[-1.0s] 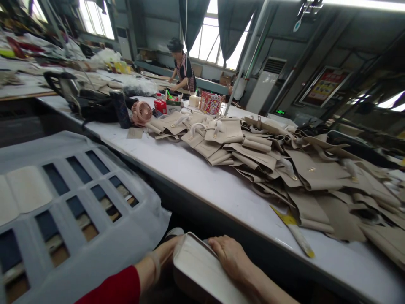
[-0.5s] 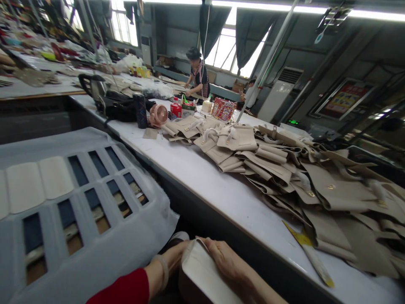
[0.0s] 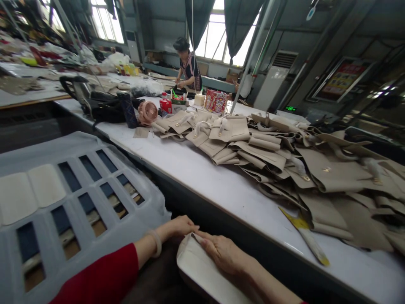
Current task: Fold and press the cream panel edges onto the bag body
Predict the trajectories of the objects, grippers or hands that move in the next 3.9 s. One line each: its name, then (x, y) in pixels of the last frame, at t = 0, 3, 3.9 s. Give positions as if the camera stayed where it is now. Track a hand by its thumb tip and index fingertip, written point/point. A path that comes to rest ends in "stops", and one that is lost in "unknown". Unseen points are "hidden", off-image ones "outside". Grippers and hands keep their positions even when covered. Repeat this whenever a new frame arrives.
beige handbag with cream base panel: (206, 272) (221, 280) (221, 279)
left hand: (203, 227)/(198, 233) outside outside

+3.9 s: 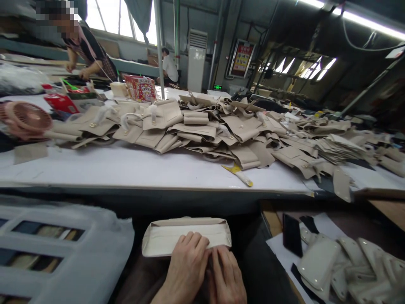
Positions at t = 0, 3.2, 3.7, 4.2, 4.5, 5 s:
beige handbag with cream base panel: (187, 238) (203, 233) (204, 233) (215, 223) (208, 229) (200, 236)
yellow scraper tool with wrapped handle: (239, 174) (239, 174) (239, 174) (239, 174) (239, 174) (271, 244)
left hand: (204, 248)/(209, 252) (235, 206)/(236, 213) (249, 218)/(236, 248) (246, 225)/(229, 245) (231, 244)/(234, 249) (224, 245)/(236, 250)

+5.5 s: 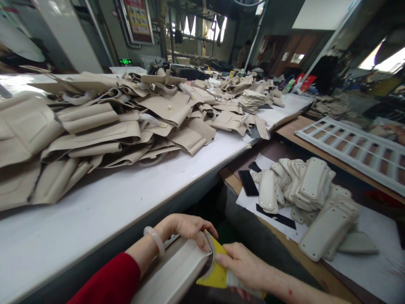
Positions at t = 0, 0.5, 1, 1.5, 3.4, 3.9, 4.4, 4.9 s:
beige handbag with cream base panel: (174, 272) (175, 271) (174, 268) (164, 280) (171, 286) (175, 276) stops
yellow scraper tool with wrapped handle: (227, 274) (221, 272) (215, 271) (195, 271) (198, 225) (213, 204) (207, 217) (207, 218)
left hand: (207, 257)/(217, 239) (208, 255)/(217, 237) (205, 254)/(218, 226) (204, 255)/(215, 219) (194, 236)/(197, 239) (194, 238)/(186, 217) (192, 234)/(182, 211) (192, 234)/(196, 228)
right hand: (219, 257)/(220, 268) (213, 255)/(214, 266) (205, 251)/(207, 266) (198, 251)/(185, 273) (190, 228)/(191, 235) (203, 210)/(209, 213) (190, 217)/(201, 214) (190, 219)/(202, 215)

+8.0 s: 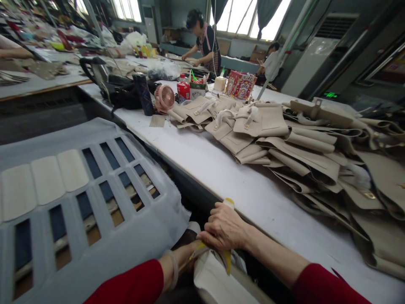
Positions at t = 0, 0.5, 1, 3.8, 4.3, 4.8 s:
beige handbag with cream base panel: hidden hidden (237, 299) outside outside outside
yellow scraper tool with wrapped handle: (220, 241) (222, 246) (225, 248) outside outside outside
right hand: (198, 238)/(214, 236) (199, 240)/(214, 240) (203, 237)/(217, 242) (199, 297)/(173, 298) outside/(172, 295) (207, 298)/outside

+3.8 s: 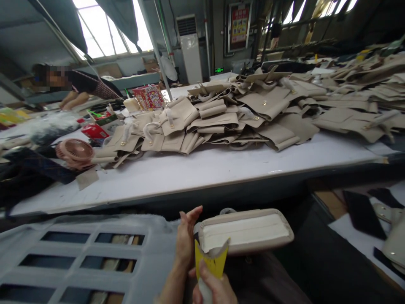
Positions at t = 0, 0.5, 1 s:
beige handbag with cream base panel: (244, 232) (249, 233) (253, 231)
yellow scraper tool with wrapped handle: (209, 270) (214, 269) (221, 262)
left hand: (191, 209)/(206, 211) (205, 209)/(218, 220) (218, 209)/(217, 222)
right hand: (203, 257)/(193, 280) (208, 256)/(193, 280) (211, 252)/(203, 281)

